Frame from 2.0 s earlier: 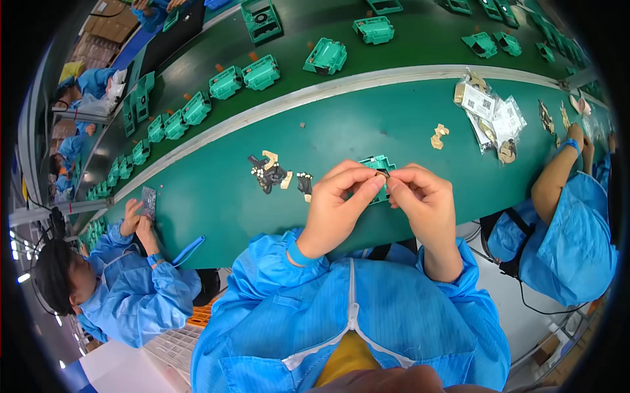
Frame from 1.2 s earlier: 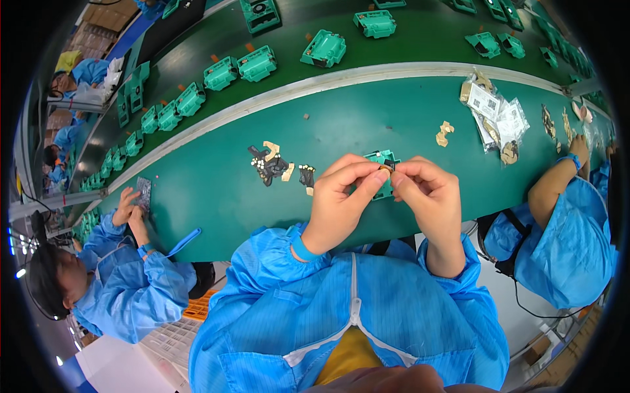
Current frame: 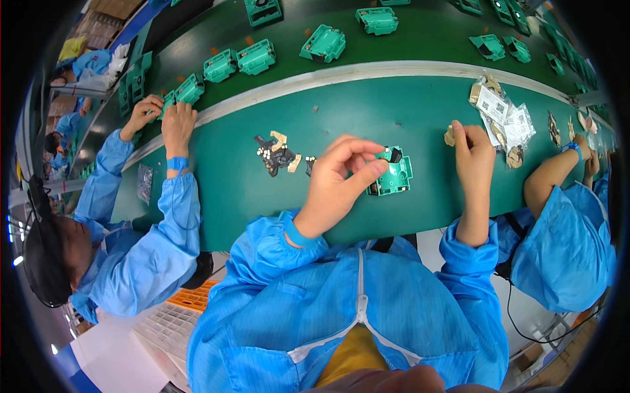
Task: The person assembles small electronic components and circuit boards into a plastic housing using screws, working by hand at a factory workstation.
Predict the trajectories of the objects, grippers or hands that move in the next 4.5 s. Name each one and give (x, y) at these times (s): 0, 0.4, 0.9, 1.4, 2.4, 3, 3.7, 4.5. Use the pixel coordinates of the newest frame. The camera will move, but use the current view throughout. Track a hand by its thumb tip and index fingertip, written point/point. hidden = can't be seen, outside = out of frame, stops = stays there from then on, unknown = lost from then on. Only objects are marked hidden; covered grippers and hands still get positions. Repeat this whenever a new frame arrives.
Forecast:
green plastic housing: (391, 174) (377, 171) (376, 171) (368, 170) (359, 189) (362, 185) (364, 181) (366, 181)
black flexible circuit strip: (394, 156) (387, 197) (385, 252) (406, 131) (400, 199) stops
left hand: (381, 165)/(379, 153) (374, 192)/(351, 144) (376, 250)/(380, 197) (374, 193)/(355, 145) (378, 206)/(376, 201) (371, 204)/(380, 173) stops
right hand: (455, 126)/(457, 134) (446, 145)/(450, 129) (392, 249)/(388, 246) (418, 161)/(409, 133) (392, 205)/(398, 194) (394, 207)/(393, 204) stops

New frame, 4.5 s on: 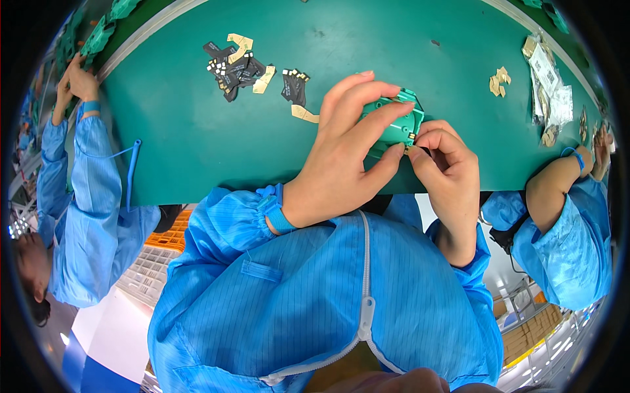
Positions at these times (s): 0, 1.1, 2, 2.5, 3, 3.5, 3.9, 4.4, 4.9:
green plastic housing: (399, 122) (396, 122) (368, 124) (380, 135) stops
black flexible circuit strip: (418, 150) (418, 150) (411, 156) (396, 177) (393, 173) (388, 170) (387, 169) (387, 167) (394, 172)
left hand: (391, 149)/(413, 110) (391, 148)/(409, 110) (371, 154)/(351, 71) (376, 184)/(366, 96) (374, 182)/(366, 97) (366, 175)/(370, 97) (366, 174)/(369, 95) (367, 172)/(371, 101) (376, 172)/(369, 101)
right hand: (413, 153)/(415, 151) (413, 154)/(413, 154) (403, 162)/(399, 160) (400, 185)/(409, 181) (402, 182)/(412, 179) (394, 180)/(408, 179) (396, 179)/(410, 180) (396, 176)/(409, 175) (409, 175)/(416, 173)

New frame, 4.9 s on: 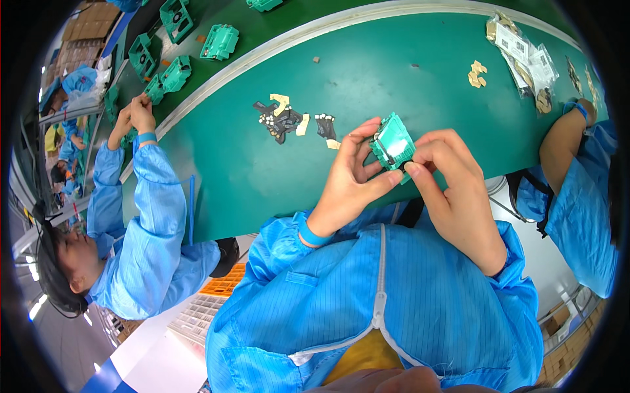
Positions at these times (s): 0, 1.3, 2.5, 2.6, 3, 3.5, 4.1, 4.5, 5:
green plastic housing: (393, 143) (394, 148) (378, 115) (377, 115) (370, 109) outside outside stops
black flexible circuit strip: (405, 167) (396, 169) (381, 140) (382, 140) (384, 124) hidden hidden hidden hidden
left hand: (397, 176)/(380, 125) (395, 179)/(379, 123) (376, 151)/(351, 81) (374, 153)/(347, 80) (387, 137)/(342, 87) (360, 123)/(317, 75) (386, 128)/(379, 106) (385, 125)/(383, 108) (369, 132)/(367, 117)
right hand: (417, 167)/(421, 163) (406, 155)/(412, 127) (381, 122)/(389, 76) unknown

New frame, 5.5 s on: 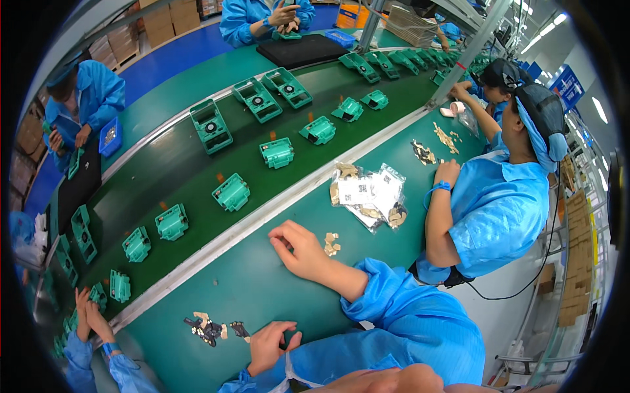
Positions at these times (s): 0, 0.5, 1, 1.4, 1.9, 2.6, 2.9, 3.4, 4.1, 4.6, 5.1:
left hand: (299, 334)/(294, 325) (293, 349)/(297, 346) (299, 347)/(303, 345) (293, 339)/(294, 336) (306, 312)/(301, 304) (238, 323)/(228, 317) (263, 310)/(247, 302) (333, 306)/(328, 295) (337, 302)/(334, 293) (338, 302)/(334, 291) outside
right hand: (275, 240)/(274, 235) (280, 272)/(279, 271) (293, 274)/(293, 272) (290, 272)/(290, 271) (290, 254)/(290, 250) (295, 241)/(296, 243) (298, 239)/(299, 242) unknown

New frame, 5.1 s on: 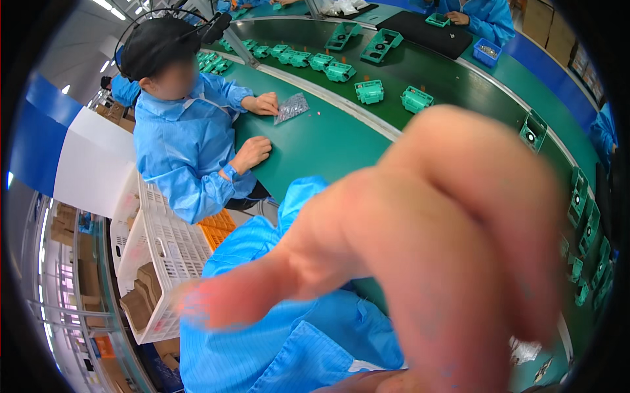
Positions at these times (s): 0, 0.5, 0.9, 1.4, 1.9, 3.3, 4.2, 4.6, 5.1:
black flexible circuit strip with tan backing: (409, 246) (409, 246) (409, 246) (409, 246) (409, 246) (428, 280) (439, 260) hidden hidden
left hand: (385, 290)/(418, 276) (439, 319)/(479, 314) (225, 371)/(344, 392) (372, 261)/(389, 249) (420, 270)/(426, 262) (430, 279)/(439, 269) (492, 285)/(499, 269) (489, 271)/(494, 263) (482, 276)/(490, 265)
right hand: (489, 274)/(487, 276) (489, 277)/(487, 278) (492, 279)/(489, 280) (493, 281)/(492, 280) (481, 273)/(480, 274) (424, 296)/(429, 296) (499, 280)/(503, 275) (495, 279)/(498, 276) (481, 284)/(480, 281)

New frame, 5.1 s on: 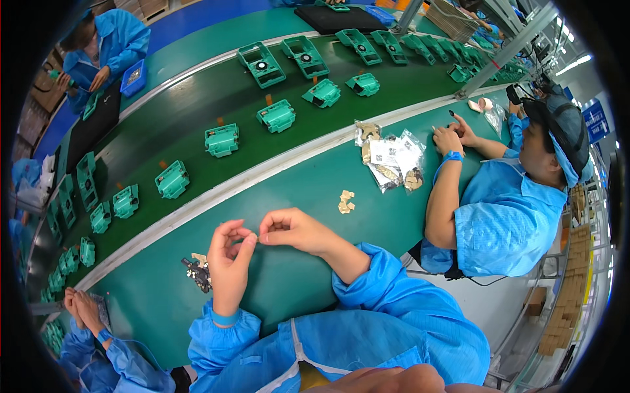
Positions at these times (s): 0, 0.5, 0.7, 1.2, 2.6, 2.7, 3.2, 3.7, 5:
left hand: (252, 237)/(245, 223) (257, 241)/(250, 230) (255, 239)/(249, 227) (259, 236)/(252, 226) (269, 241)/(262, 233) (270, 243)/(263, 234) (271, 241)/(267, 231) (273, 233)/(268, 223) (285, 223)/(279, 215)
right hand: (263, 237)/(262, 235) (267, 242)/(264, 239) (266, 241)/(264, 240) (270, 242)/(269, 239) (278, 245)/(279, 244) (279, 246)/(280, 245) (281, 243)/(281, 242) (282, 235)/(282, 234) (292, 226)/(291, 225)

